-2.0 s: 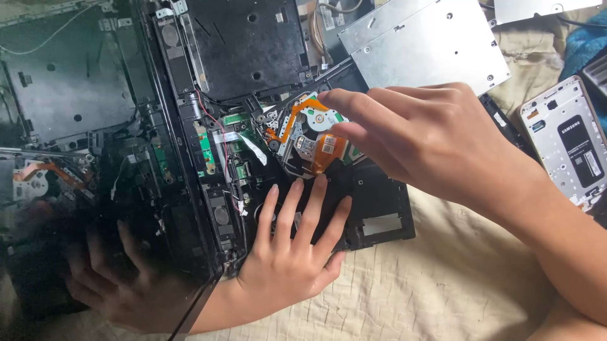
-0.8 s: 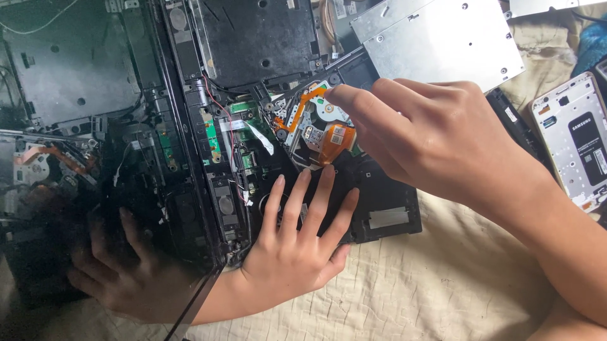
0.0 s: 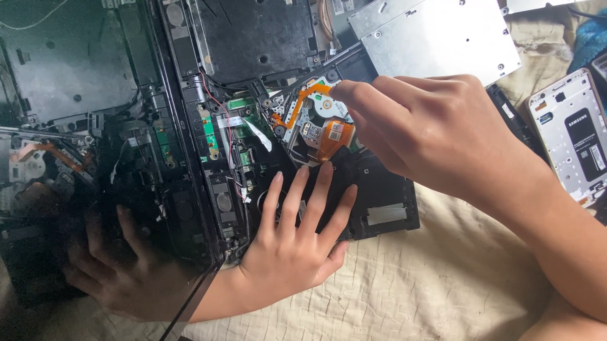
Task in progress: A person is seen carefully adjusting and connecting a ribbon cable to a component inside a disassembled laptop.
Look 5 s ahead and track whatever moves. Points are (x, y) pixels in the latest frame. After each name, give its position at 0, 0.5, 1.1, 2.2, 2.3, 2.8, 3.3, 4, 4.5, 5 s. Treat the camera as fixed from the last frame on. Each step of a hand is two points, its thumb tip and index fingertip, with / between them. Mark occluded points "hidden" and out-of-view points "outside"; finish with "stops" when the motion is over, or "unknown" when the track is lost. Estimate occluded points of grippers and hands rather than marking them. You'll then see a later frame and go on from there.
small white screwdriver: hidden hidden (386, 93) (392, 89) (393, 88) (393, 86) (393, 85) (394, 84) (395, 84) (392, 90)
right hand: (364, 107)/(349, 92) (367, 108)/(352, 89) (367, 83)/(356, 69) (379, 84)/(366, 71) (380, 85)/(366, 74) (378, 83)/(366, 73) (379, 83)/(366, 74) (379, 86)/(367, 72) (379, 85)/(365, 73) (367, 99)/(358, 91)

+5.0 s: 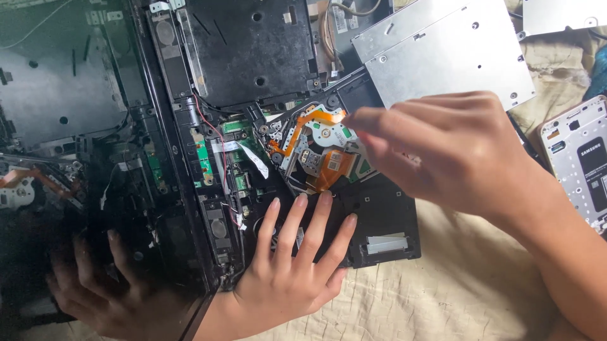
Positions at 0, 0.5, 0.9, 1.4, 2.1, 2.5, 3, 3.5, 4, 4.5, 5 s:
small white screwdriver: (396, 120) (393, 129) (389, 136) (384, 141) hidden hidden hidden (376, 157) (377, 155) stops
right hand: (370, 130)/(361, 124) (371, 138)/(354, 134) (366, 138)/(353, 98) (376, 138)/(348, 103) (403, 163)/(371, 146) (404, 168)/(370, 147) (402, 164)/(374, 145) (400, 161)/(377, 144) (400, 161)/(374, 142) (398, 159)/(374, 139) (398, 157)/(376, 138)

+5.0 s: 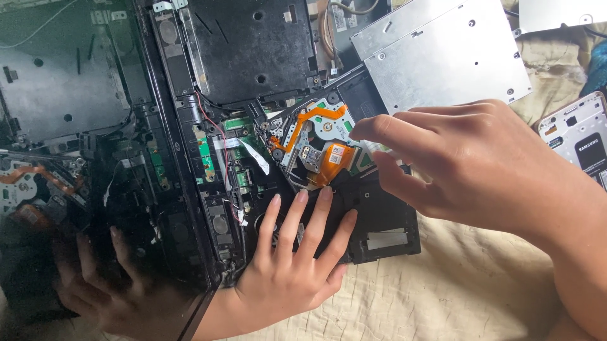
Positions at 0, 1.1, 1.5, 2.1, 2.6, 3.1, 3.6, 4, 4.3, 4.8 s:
small white screwdriver: (376, 147) (403, 164) (405, 162) (406, 162) (406, 162) (405, 161) (406, 161) (408, 162) (404, 167) hidden
right hand: (398, 153)/(376, 133) (391, 151)/(380, 139) (391, 149)/(382, 137) (390, 148)/(381, 136) (389, 147)/(382, 136) (391, 145)/(381, 137) (391, 145)/(381, 134) (390, 145)/(379, 134) (390, 157)/(380, 141) (388, 162)/(377, 143)

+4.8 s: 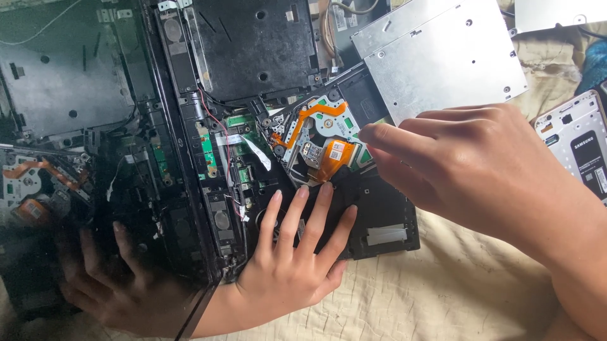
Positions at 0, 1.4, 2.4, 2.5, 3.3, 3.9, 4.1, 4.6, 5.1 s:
right hand: (390, 156)/(379, 137) (391, 171)/(347, 139) (391, 170)/(354, 136) (390, 170)/(354, 136) (389, 168)/(359, 134) (403, 175)/(363, 152) (398, 171)/(368, 150) (393, 167)/(369, 144) (381, 165)/(386, 160)

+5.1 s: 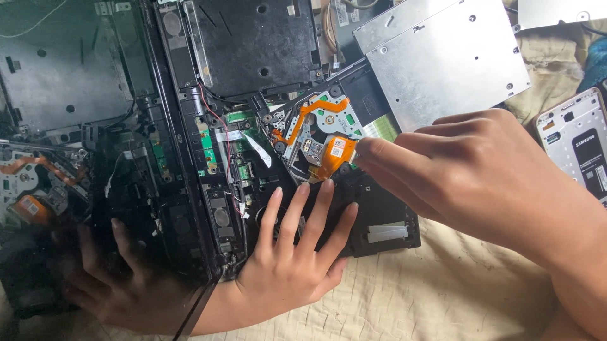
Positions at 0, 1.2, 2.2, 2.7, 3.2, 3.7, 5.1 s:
right hand: (381, 162)/(386, 156) (399, 178)/(341, 136) (386, 169)/(357, 140) (378, 179)/(376, 169) (367, 184)/(360, 165) (377, 172)/(348, 143) (376, 171)/(343, 146)

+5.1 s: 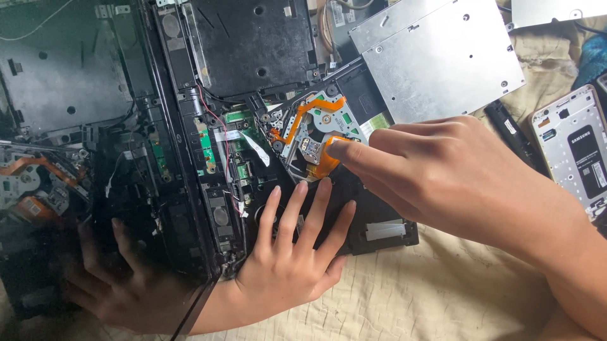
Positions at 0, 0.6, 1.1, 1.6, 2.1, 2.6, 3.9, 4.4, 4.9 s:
right hand: (372, 169)/(339, 144) (364, 166)/(347, 143) (366, 163)/(352, 140) (373, 174)/(340, 142) (368, 175)/(353, 160) (363, 179)/(340, 162) (361, 187)/(307, 139) (356, 178)/(315, 145) (343, 174)/(328, 151)

